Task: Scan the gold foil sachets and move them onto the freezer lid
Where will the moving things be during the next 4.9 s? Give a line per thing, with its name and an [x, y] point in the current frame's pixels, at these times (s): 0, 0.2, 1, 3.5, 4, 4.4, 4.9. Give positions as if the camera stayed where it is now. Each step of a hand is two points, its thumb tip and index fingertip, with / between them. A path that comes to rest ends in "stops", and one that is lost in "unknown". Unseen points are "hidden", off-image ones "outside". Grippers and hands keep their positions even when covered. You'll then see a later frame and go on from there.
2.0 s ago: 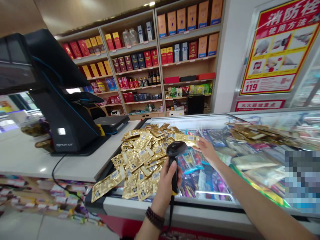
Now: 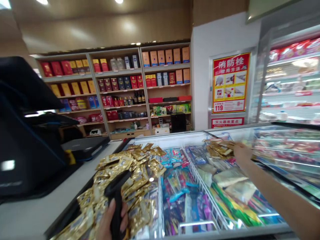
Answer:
black handheld barcode scanner: hidden [113, 201] [132, 201] [115, 203] [107, 206] [113, 204] [144, 195]
gold foil sachet: hidden hidden hidden hidden hidden [150, 172] [166, 164]
right hand: [228, 138]/[231, 137] [188, 148]/[189, 149] unknown

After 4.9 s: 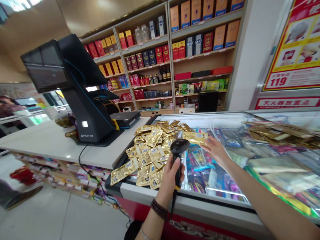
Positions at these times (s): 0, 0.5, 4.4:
left hand: [180, 157]/[179, 163] [186, 160]/[184, 165] [175, 159]/[173, 164]

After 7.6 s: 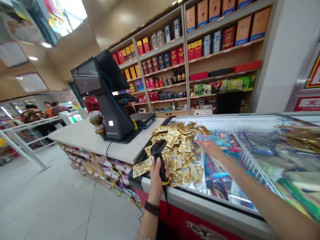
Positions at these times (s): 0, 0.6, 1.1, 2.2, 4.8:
black handheld barcode scanner: [159, 157] [163, 158] [209, 158] [213, 163] [161, 156]
gold foil sachet: hidden [206, 141] [234, 142] [232, 144] hidden
left hand: [161, 157]/[162, 162] [166, 158]/[166, 162] [213, 160]/[210, 165] [217, 164]/[216, 167] [162, 157]/[164, 160]
right hand: [195, 141]/[200, 145] [210, 140]/[211, 140] [242, 144]/[241, 139] [242, 144]/[237, 141] unknown

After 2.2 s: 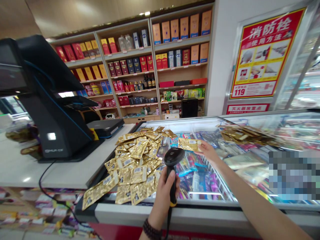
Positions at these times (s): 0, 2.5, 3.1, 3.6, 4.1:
black handheld barcode scanner: [172, 168] [120, 172] [126, 171] [157, 161] [167, 161]
gold foil sachet: hidden hidden [162, 136] [177, 140] [180, 138]
left hand: [174, 169]/[176, 171] [120, 173]/[126, 176] [127, 173]/[130, 177] [158, 163]/[161, 166] [170, 161]/[171, 167]

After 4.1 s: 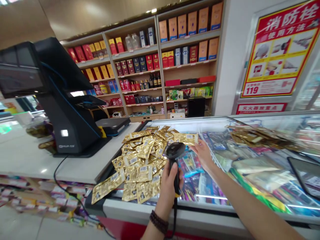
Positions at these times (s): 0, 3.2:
black handheld barcode scanner: [174, 162] [165, 169]
left hand: [177, 162]/[177, 168] [166, 171]/[168, 172]
right hand: [193, 142]/[195, 140] [202, 145]/[203, 143]

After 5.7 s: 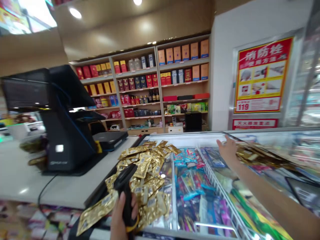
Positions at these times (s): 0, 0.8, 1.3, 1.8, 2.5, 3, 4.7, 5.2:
black handheld barcode scanner: [126, 191] [120, 193] [132, 190] [146, 183] [176, 184] [176, 185] hidden [154, 185]
gold foil sachet: hidden hidden hidden [200, 162] [192, 160] [192, 161] hidden hidden
left hand: [126, 191]/[130, 191] [120, 193]/[126, 197] [132, 189]/[134, 197] [149, 183]/[149, 191] [181, 185]/[179, 188] [180, 186]/[179, 191] unknown

